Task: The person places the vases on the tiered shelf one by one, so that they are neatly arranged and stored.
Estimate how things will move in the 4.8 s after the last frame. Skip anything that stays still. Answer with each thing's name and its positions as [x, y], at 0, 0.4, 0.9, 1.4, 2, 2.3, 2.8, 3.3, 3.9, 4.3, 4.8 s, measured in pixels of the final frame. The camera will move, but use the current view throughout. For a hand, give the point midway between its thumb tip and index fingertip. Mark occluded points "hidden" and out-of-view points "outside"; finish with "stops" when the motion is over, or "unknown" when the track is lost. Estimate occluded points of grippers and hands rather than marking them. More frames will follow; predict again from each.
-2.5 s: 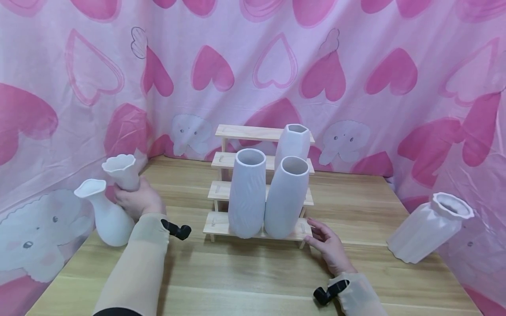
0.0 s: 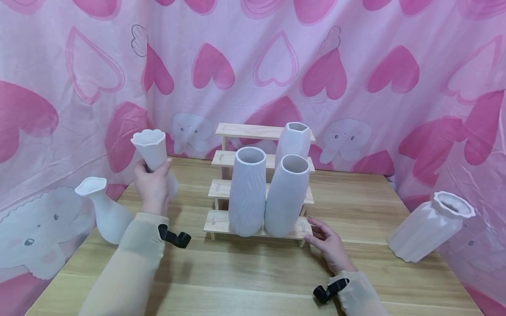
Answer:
white vase with wide scalloped rim: [158, 164] [171, 159] [190, 156] [206, 157] [219, 156] [225, 156] [231, 155] [240, 144] [245, 142] stops
left hand: [158, 156] [173, 151] [192, 148] [210, 149] [223, 148] [229, 148] [236, 150] [243, 150] stops

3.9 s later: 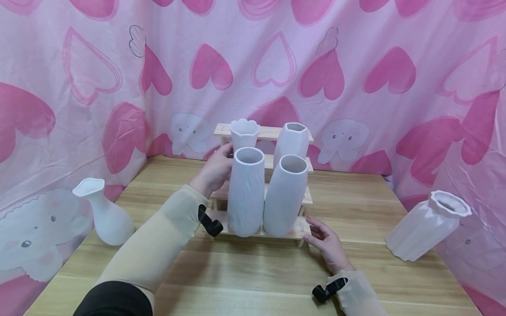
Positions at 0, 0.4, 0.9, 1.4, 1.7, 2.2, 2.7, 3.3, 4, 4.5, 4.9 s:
left hand: [245, 152] [245, 152] [244, 151] [221, 151] [209, 160] [181, 176] [154, 195] [96, 203] [103, 203] stops

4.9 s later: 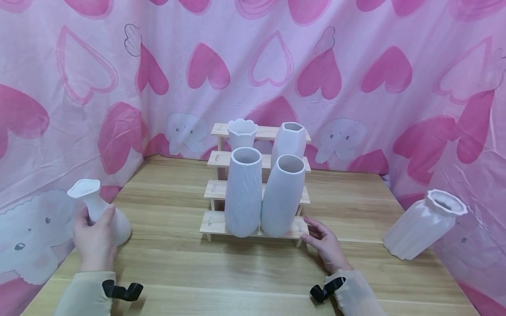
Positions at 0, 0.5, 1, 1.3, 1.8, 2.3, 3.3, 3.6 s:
white narrow-necked bulb vase: [101, 212] [102, 212] [109, 205] [124, 194] [148, 173] [177, 147] [217, 125] [222, 123]
left hand: [96, 205] [99, 204] [109, 196] [123, 185] [148, 163] [179, 138] [221, 113] [227, 111]

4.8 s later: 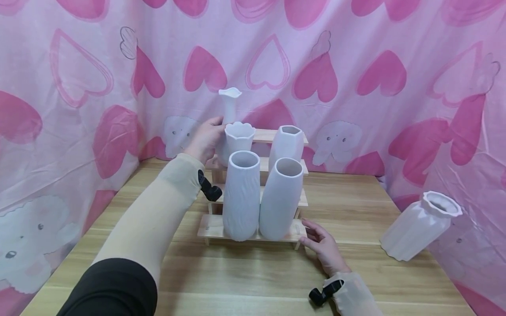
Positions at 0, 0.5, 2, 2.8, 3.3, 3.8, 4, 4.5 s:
left hand: [231, 119] [232, 120] [214, 135] [192, 173] [197, 205] [199, 221] [200, 223] [202, 227]

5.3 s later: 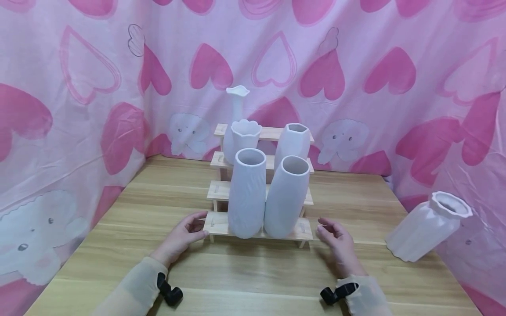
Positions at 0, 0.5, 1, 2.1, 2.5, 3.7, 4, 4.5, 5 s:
white ribbed wide vase: [424, 228] [424, 228] [424, 228] [422, 227] [416, 224] [377, 164] [361, 145] [335, 130] [320, 128]
right hand: [321, 224] [372, 208] [462, 220] [441, 214] [432, 212] [391, 145] [373, 123] [343, 106] [324, 105]

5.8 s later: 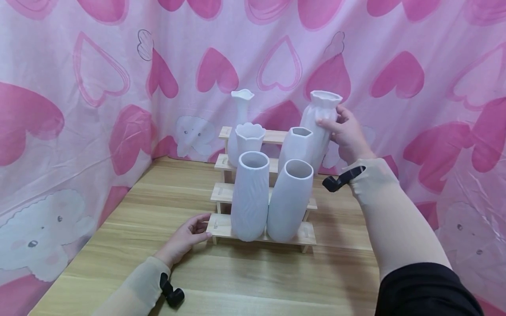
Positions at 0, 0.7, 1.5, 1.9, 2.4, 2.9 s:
right hand: [324, 109] [321, 111] [322, 115] [322, 115] [324, 116] [325, 124]

